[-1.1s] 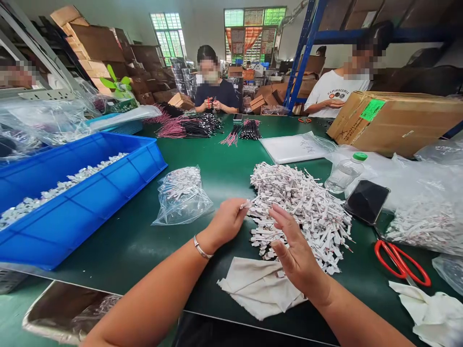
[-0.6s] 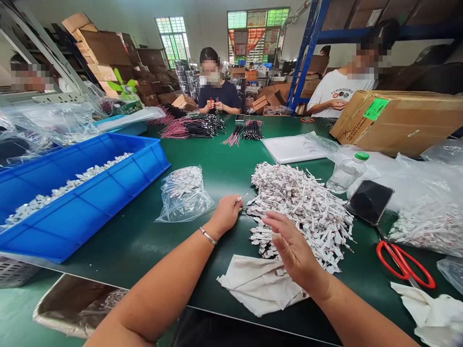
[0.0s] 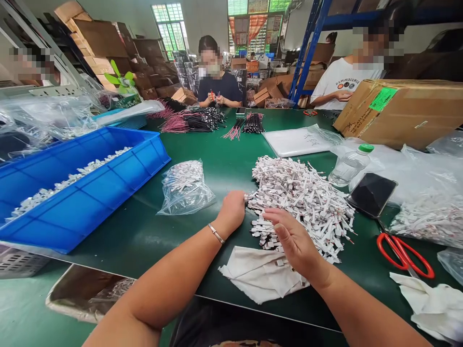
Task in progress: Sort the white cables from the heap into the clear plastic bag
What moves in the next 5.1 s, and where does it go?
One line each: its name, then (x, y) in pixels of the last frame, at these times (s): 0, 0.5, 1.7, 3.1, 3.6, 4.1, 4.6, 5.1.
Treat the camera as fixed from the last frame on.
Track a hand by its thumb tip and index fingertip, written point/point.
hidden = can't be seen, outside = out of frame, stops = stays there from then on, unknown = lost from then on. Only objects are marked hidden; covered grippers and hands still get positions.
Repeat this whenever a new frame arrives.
small bunch of white cables: (246, 198) (236, 190) (261, 212) (270, 225) (271, 223) (272, 222) (268, 225) (266, 223)
left hand: (244, 197)/(248, 201) (242, 190)/(244, 192) (268, 214)/(276, 218) (273, 224)/(271, 236) (271, 222)/(268, 229) (271, 221)/(263, 227) (273, 224)/(267, 227) (271, 224)/(268, 224)
right hand: (275, 227)/(263, 217) (277, 223)/(264, 218) (267, 223)/(257, 210) (259, 235)/(257, 245) (262, 233)/(258, 232) (263, 232)/(259, 233) (259, 234)/(257, 241) (261, 231)/(258, 236)

